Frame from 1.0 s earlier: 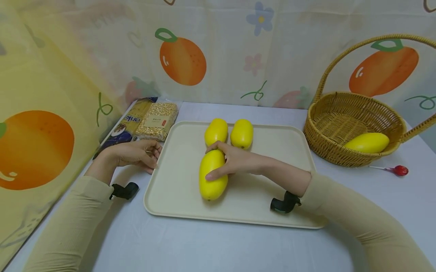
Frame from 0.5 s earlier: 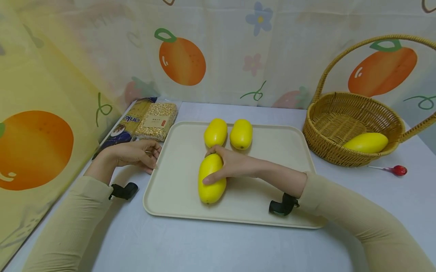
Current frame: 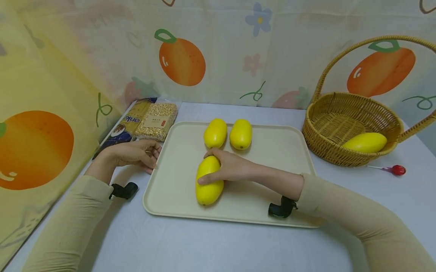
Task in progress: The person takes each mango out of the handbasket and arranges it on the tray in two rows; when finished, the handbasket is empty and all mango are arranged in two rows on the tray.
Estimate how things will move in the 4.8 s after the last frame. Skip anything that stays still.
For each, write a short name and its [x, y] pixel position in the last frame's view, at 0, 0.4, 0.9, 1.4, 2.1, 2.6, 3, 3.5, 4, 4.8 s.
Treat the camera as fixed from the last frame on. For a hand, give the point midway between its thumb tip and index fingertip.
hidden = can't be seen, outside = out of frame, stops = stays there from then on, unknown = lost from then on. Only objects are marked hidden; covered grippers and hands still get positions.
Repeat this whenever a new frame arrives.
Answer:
right hand: [198, 168] [198, 165] [198, 164] [198, 164] [200, 162] [205, 157] [212, 150] [225, 135] [248, 113] unknown

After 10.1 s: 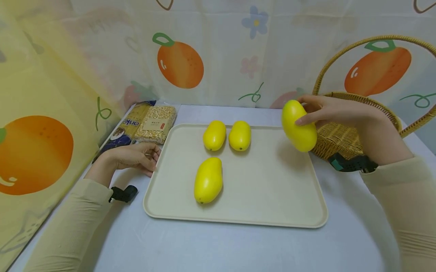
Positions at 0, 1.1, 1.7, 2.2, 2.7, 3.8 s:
yellow mango: [299, 125] [264, 151] [252, 170] [248, 179] [244, 181] [242, 179]
right hand: [288, 116] [256, 137] [243, 155] [239, 164] stops

